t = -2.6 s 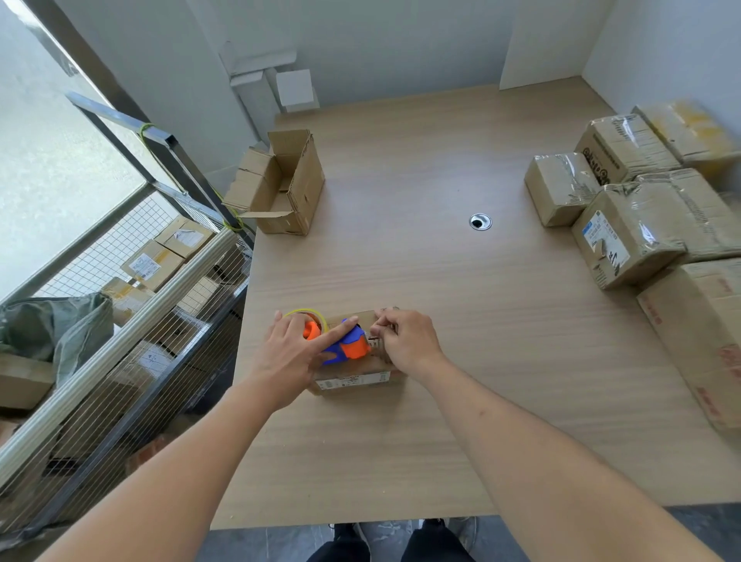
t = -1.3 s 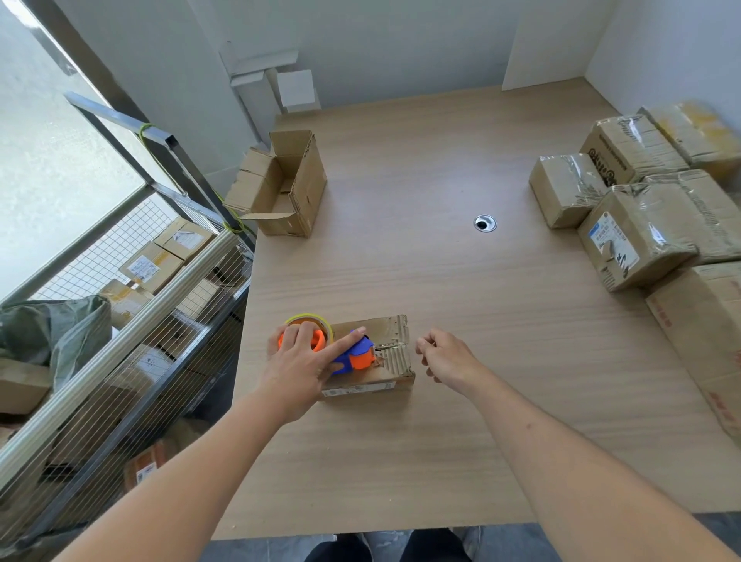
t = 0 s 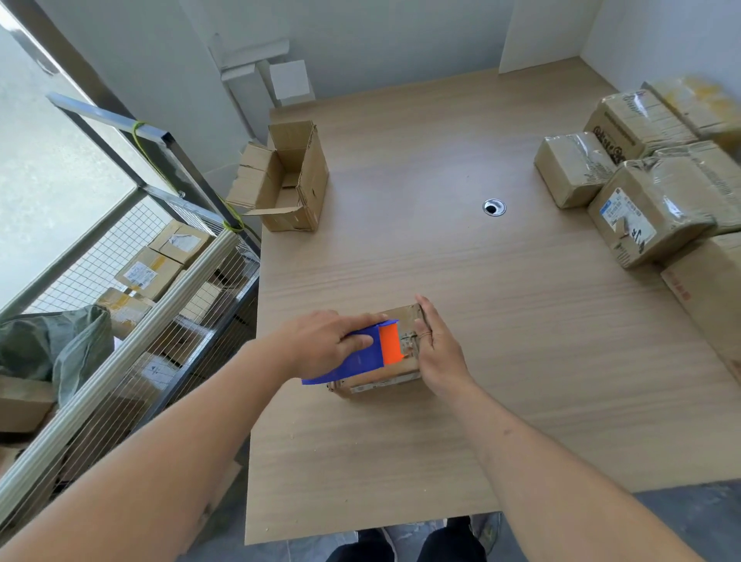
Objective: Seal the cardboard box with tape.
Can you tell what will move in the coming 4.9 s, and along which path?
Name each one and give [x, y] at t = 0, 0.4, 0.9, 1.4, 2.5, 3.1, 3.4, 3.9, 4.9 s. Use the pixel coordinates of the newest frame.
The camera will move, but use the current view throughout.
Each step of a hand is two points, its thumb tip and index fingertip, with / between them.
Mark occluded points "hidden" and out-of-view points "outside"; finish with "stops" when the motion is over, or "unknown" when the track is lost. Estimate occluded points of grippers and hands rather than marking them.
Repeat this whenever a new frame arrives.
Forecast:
blue and orange tape dispenser: [353, 355] [260, 368] [306, 377] [291, 392] [314, 405] [284, 386] [267, 386] [226, 395] [256, 419]
small closed cardboard box: [376, 352] [368, 350] [392, 346] [384, 349] [398, 342] [374, 332] [350, 340] [338, 346] [338, 346]
left hand: [366, 330]/[383, 309] [272, 348]/[292, 335] [311, 358]/[331, 341] [294, 378]/[314, 364] [317, 371]/[318, 373] [285, 386]/[280, 336] [265, 403]/[278, 353] [223, 413]/[245, 369] [249, 429]/[280, 379]
right hand: [420, 319]/[418, 296] [417, 317]/[415, 294] [352, 342]/[367, 309] [353, 343]/[367, 308] [349, 370]/[350, 325] [385, 391]/[357, 384] [382, 379]/[323, 358] [261, 384]/[263, 371] [303, 391]/[306, 387]

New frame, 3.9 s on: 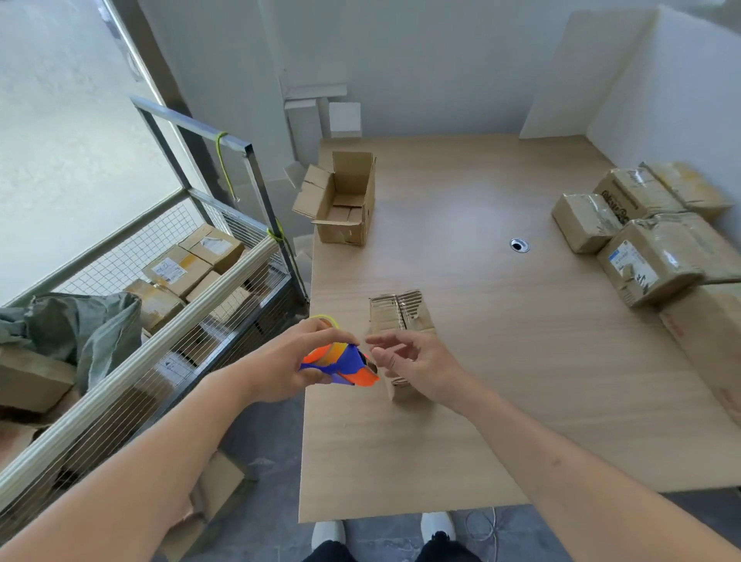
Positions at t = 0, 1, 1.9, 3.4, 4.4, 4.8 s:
blue and orange tape dispenser: [337, 360] [375, 377] [356, 395] [357, 399] [326, 380] [322, 356]
small closed cardboard box: [403, 340] [403, 340] [403, 340] [402, 336] [408, 329] [420, 334]
left hand: [330, 377]/[359, 338] [365, 387]/[401, 345] [362, 379]/[377, 357] [354, 388]/[372, 363] [328, 368]/[330, 342] [319, 364]/[332, 325]
right hand: [372, 352]/[367, 344] [407, 362]/[408, 359] [451, 365]/[455, 367] [399, 355]/[400, 328] [417, 365]/[397, 325] [379, 358]/[392, 319]

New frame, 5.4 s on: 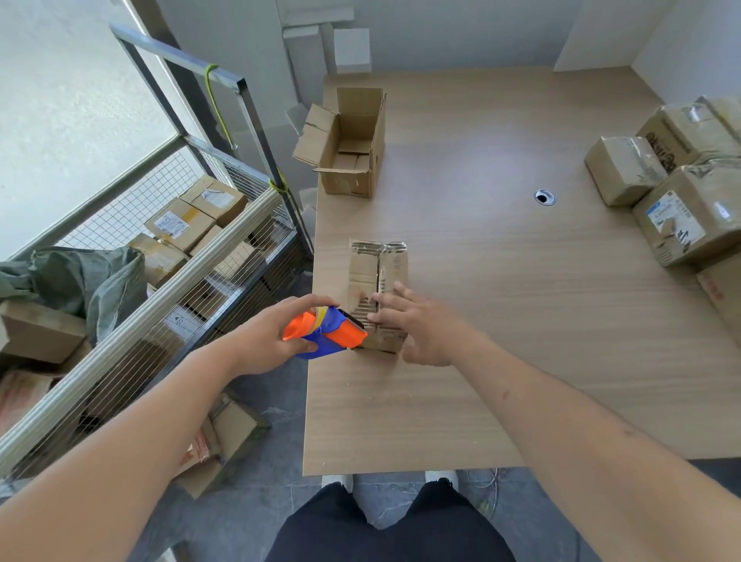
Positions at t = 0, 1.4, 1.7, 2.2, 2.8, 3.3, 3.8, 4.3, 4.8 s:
blue and orange tape dispenser: [324, 331] [362, 376] [334, 384] [334, 366] [335, 361] [332, 368] [291, 371] [312, 373] [310, 371]
small closed cardboard box: [379, 295] [389, 317] [389, 317] [389, 317] [389, 317] [388, 311] stops
left hand: [313, 346]/[336, 301] [357, 361]/[383, 322] [334, 363]/[363, 338] [339, 347]/[364, 331] [341, 345]/[368, 328] [331, 353]/[357, 333] [299, 354]/[326, 339] [318, 352]/[334, 340] [323, 351]/[325, 328]
right hand: [404, 349]/[374, 317] [411, 336]/[407, 338] [442, 343]/[442, 345] [432, 346]/[430, 344] [401, 355]/[416, 351] [395, 333]/[394, 304] [394, 335]/[388, 306] [363, 353]/[383, 306] [360, 350]/[384, 310]

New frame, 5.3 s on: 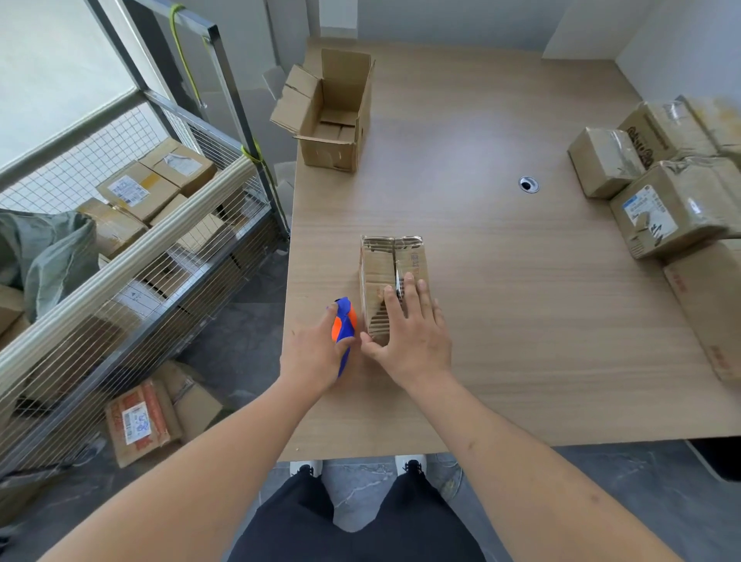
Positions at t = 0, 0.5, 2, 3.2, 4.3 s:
small closed cardboard box: [394, 289] [400, 294] [408, 299] [434, 305] [441, 290]
left hand: [351, 333]/[334, 303] [362, 332]/[370, 316] [393, 350]/[399, 328] [435, 350]/[452, 329] [435, 337]/[428, 315]
right hand: [362, 332]/[392, 288] [385, 338]/[401, 283] [446, 345]/[434, 329] [450, 368]/[462, 320] [466, 306]/[447, 278]

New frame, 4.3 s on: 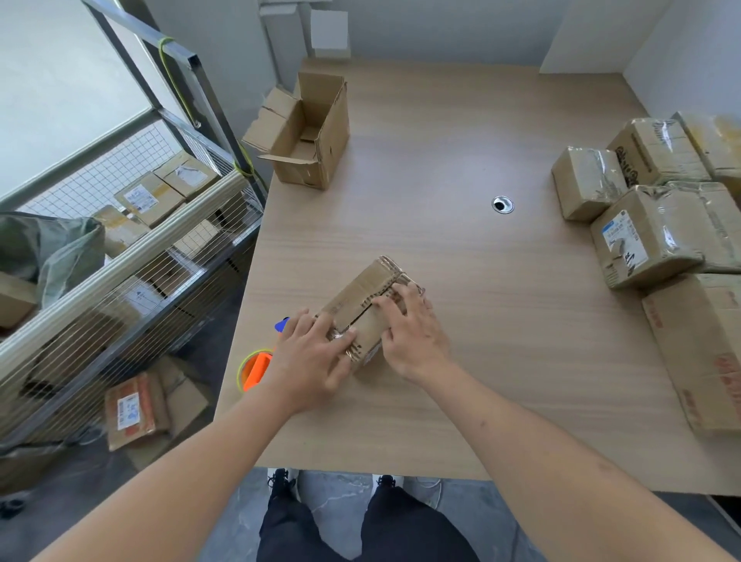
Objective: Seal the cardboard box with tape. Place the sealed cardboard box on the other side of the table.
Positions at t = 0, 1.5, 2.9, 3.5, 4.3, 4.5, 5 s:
small closed cardboard box: [368, 312] [374, 299] [371, 295] [404, 252] [517, 345] [594, 371] [729, 362]
left hand: [348, 358]/[350, 335] [351, 345]/[360, 323] [301, 301]/[311, 258] [333, 246]/[327, 192] [447, 325]/[469, 247] [534, 360]/[557, 280] [725, 357]/[728, 279]
right hand: [390, 329]/[375, 299] [391, 341]/[398, 326] [331, 306]/[370, 266] [373, 257]/[412, 204] [477, 376]/[566, 308] [583, 417]/[679, 346] outside

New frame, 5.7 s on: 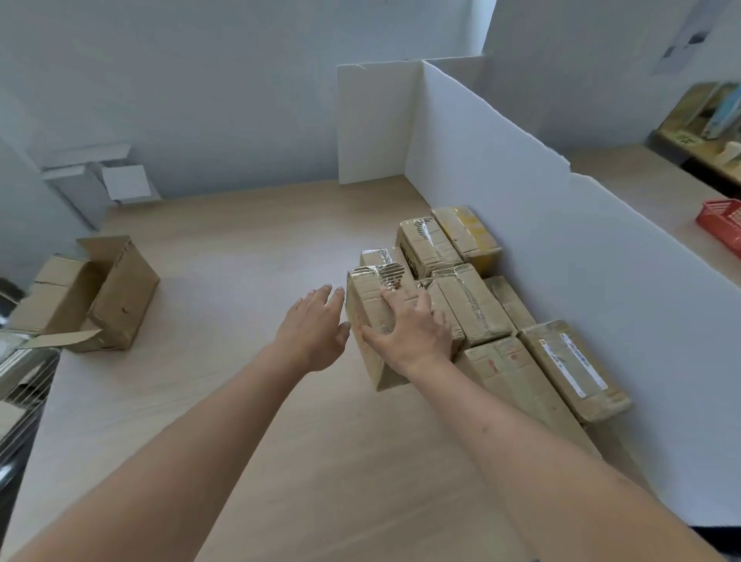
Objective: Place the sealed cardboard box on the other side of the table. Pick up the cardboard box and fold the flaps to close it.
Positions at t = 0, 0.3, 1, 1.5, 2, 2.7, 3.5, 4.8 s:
small closed cardboard box: [384, 323] [359, 287] [349, 278] stops
open empty cardboard box: [93, 297] [93, 297] [93, 297] [93, 297] [93, 297] [93, 297] [94, 293] [150, 354]
left hand: [346, 321]/[337, 285] [329, 287]/[318, 261] [316, 296]/[308, 275] [272, 298]/[265, 279] [166, 389]/[151, 367] outside outside [17, 426]/[34, 395]
right hand: [361, 326]/[387, 289] [339, 282]/[358, 255] [328, 274]/[342, 254] [287, 287]/[290, 270] [184, 371]/[192, 348] outside [8, 367]/[21, 350] [100, 407]/[99, 411]

